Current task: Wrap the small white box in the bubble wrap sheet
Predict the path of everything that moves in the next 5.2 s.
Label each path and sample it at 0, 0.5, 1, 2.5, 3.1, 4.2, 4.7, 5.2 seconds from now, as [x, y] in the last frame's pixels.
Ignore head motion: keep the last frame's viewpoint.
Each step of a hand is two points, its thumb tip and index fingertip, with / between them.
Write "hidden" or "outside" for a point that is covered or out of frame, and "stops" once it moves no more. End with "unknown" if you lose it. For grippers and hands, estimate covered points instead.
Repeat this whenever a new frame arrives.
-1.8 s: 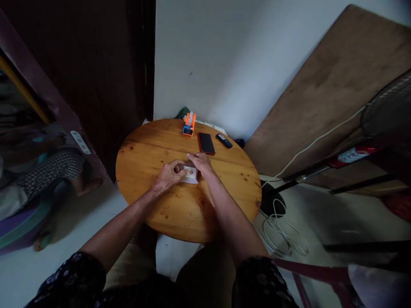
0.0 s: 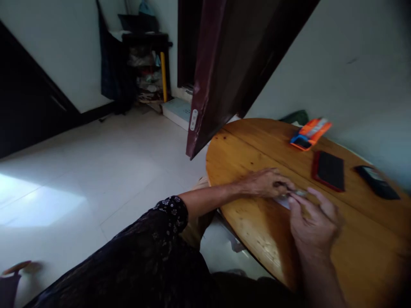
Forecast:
small white box: hidden hidden [294, 199] [307, 214] [309, 211] [309, 218] stops
bubble wrap sheet: [288, 199] [289, 198] [287, 197] [294, 200] [300, 198] [291, 205] stops
left hand: [288, 189]/[293, 191] [284, 189]/[293, 193] [282, 190]/[291, 183] [288, 194]/[294, 184] [285, 195]/[286, 193] [296, 199]/[287, 189] [274, 187]/[274, 188] [287, 181]/[284, 180]
right hand: [291, 198]/[288, 193] [298, 200]/[291, 198] [287, 201]/[287, 191] [322, 168]/[312, 168] [318, 192]/[306, 197] [313, 202]/[305, 198] [329, 202]/[318, 200] [324, 205]/[320, 196]

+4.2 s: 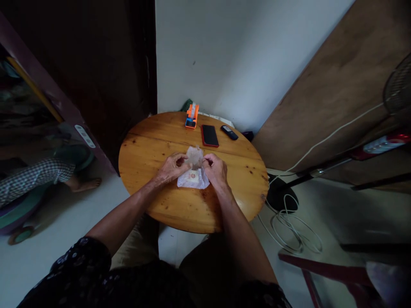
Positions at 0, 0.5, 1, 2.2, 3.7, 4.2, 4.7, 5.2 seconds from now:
small white box: [193, 176] [193, 176] [193, 176] [193, 176] [193, 176] [199, 169] [235, 174] [234, 173]
bubble wrap sheet: [193, 169] [192, 168] [194, 169] [191, 164] [187, 174] stops
left hand: [192, 164]/[188, 160] [181, 162]/[182, 163] [182, 155]/[183, 154] [178, 156]/[179, 149] [197, 207]/[201, 204] stops
right hand: [203, 160]/[200, 160] [205, 156]/[203, 157] [208, 158]/[206, 154] [211, 162]/[207, 161] [215, 160]/[210, 155] [203, 174]/[199, 162] [235, 172]/[236, 160] [195, 168]/[193, 160]

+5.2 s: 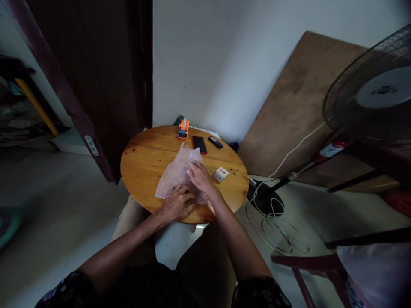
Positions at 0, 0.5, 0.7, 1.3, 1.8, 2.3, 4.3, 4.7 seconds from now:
small white box: [221, 175] [221, 175] [221, 175] [218, 170] [216, 165] [173, 164] [185, 172] [186, 172]
left hand: [192, 205]/[195, 201] [184, 182]/[183, 172] [183, 181]/[183, 170] [184, 182]/[184, 169] [180, 178]/[184, 170] unknown
right hand: [188, 171]/[186, 164] [191, 173]/[191, 167] [191, 171]/[192, 165] [205, 168]/[207, 162] [212, 165]/[214, 158] [173, 164]/[174, 161] unknown

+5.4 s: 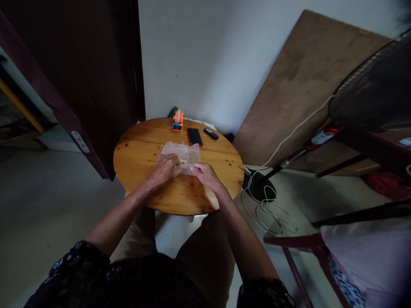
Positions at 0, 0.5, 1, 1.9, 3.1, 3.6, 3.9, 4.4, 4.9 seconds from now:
left hand: [180, 171]/[179, 168] [182, 163]/[179, 165] [181, 166]/[178, 168] [183, 167]/[179, 165] [169, 164]/[173, 161] [164, 164]/[159, 162] [163, 169]/[161, 168] [174, 163]/[171, 164] [178, 167]/[180, 171]
right hand: [191, 168]/[197, 174] [189, 162]/[189, 165] [188, 166]/[188, 167] [191, 165]/[192, 168] [182, 172]/[178, 167] [180, 171]/[175, 167] [180, 171]/[175, 167] [179, 168]/[177, 167] [184, 170]/[180, 163]

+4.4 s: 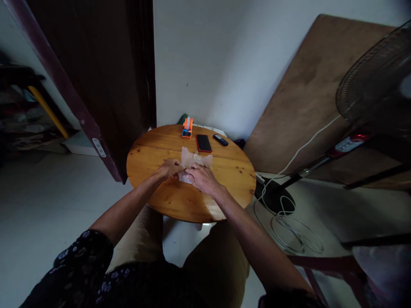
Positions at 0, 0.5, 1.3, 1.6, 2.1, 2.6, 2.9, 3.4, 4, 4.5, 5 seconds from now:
left hand: [182, 169]/[179, 170] [187, 174]/[188, 178] [188, 175]/[191, 177] [189, 175]/[192, 176] [189, 175]/[193, 175] [189, 175]/[195, 174] [189, 174]/[195, 174] [189, 174]/[195, 168] [189, 173]/[192, 163] [192, 171]/[190, 170] [190, 173]/[195, 168]
right hand: [187, 175]/[185, 174] [192, 177]/[189, 170] [202, 174]/[198, 167] [207, 174]/[209, 169] [202, 176]/[208, 169] [197, 172]/[200, 167] [196, 168]/[198, 164] [194, 165]/[194, 161] [190, 176]/[188, 167] [194, 175]/[188, 162] [199, 171]/[191, 163]

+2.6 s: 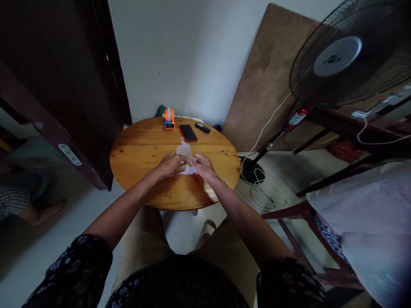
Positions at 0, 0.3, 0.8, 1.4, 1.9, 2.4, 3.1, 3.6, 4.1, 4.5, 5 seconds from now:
small white box: hidden hidden hidden hidden hidden hidden [182, 147] [180, 144] [189, 143] [197, 152] [192, 165]
left hand: [183, 166]/[187, 164] [182, 166]/[188, 165] [182, 165]/[186, 159] [183, 165]/[183, 154] [184, 162]/[182, 162] [183, 164]/[186, 158] [185, 165]/[188, 164] [185, 165]/[189, 164] [183, 166]/[187, 163] [182, 166]/[185, 162] [180, 164]/[175, 156]
right hand: [189, 162]/[190, 157] [187, 158]/[188, 154] [185, 156]/[183, 152] [184, 167]/[179, 159] [187, 166]/[179, 154] [190, 161]/[181, 154] [185, 150]/[187, 152] [182, 149]/[182, 149] [183, 145]/[185, 147] [181, 143]/[185, 143] [184, 157]/[186, 156]

